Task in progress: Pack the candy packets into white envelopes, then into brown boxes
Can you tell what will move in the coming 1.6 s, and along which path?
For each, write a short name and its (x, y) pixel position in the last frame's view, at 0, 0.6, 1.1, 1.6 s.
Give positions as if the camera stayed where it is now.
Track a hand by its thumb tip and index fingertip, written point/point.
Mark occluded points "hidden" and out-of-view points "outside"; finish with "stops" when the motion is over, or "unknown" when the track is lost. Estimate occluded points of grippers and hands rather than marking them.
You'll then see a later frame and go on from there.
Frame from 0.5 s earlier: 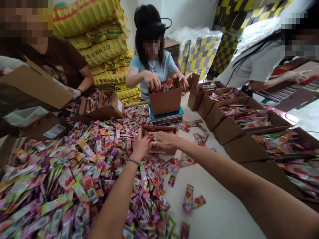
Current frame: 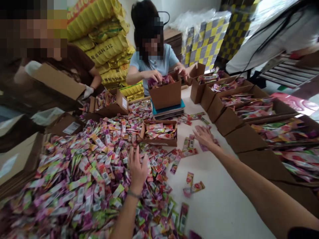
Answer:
left hand: (145, 159)/(138, 148) outside/(155, 236) outside outside
right hand: (193, 131)/(193, 128) (133, 219)/(134, 199) outside outside

